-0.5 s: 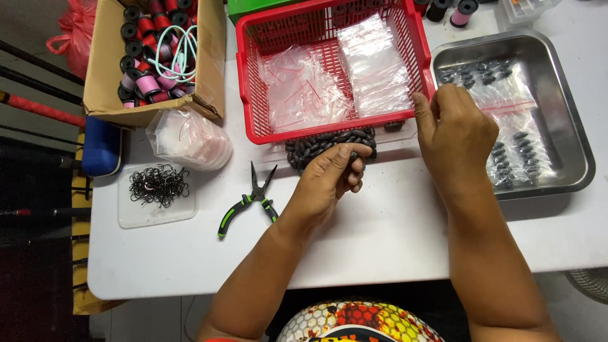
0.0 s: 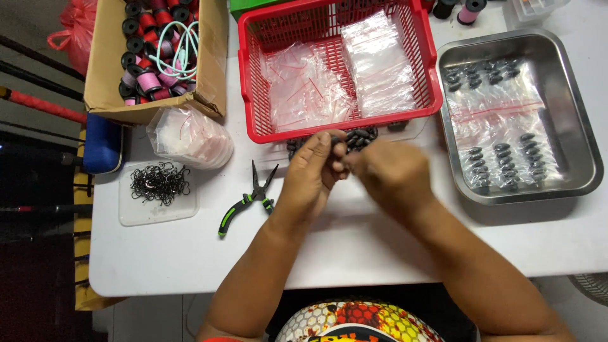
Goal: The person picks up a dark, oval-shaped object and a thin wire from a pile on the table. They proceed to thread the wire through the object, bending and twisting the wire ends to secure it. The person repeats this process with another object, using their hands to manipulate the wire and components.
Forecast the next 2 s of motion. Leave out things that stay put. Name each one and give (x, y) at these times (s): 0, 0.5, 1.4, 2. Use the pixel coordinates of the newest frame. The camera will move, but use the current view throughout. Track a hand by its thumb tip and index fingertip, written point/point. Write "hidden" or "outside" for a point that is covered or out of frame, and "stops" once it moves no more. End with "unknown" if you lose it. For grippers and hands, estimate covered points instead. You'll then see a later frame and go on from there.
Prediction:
dark oval fishing sinker: (340, 158) (340, 146) (361, 150) (375, 142)
left hand: (326, 136)/(343, 135) (330, 138)/(339, 137) (353, 150)/(356, 153) (257, 198)/(243, 178)
right hand: (353, 151)/(365, 168) (346, 155)/(358, 152) (359, 155)/(362, 142) (379, 147)/(385, 135)

